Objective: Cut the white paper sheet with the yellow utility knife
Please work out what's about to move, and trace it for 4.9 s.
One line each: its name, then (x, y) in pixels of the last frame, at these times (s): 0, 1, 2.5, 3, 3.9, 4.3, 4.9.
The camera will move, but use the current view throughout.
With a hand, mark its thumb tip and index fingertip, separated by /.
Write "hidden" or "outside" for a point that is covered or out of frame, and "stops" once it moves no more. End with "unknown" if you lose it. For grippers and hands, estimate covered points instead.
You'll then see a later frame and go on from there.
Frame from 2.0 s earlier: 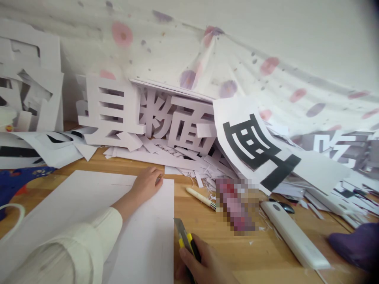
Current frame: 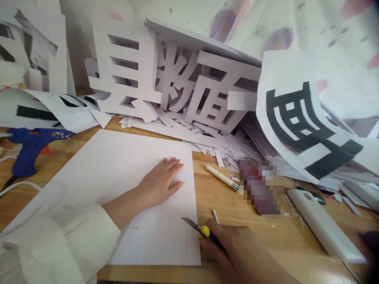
yellow and black utility knife: (207, 234) (221, 249) (215, 249) (218, 250) (225, 251) (230, 250) (215, 204)
right hand: (204, 240)/(208, 244) (215, 255)/(214, 250) (220, 256)/(216, 249) (221, 256)/(218, 251) (224, 258)/(221, 250) (223, 253)/(223, 250) (217, 210)/(216, 199)

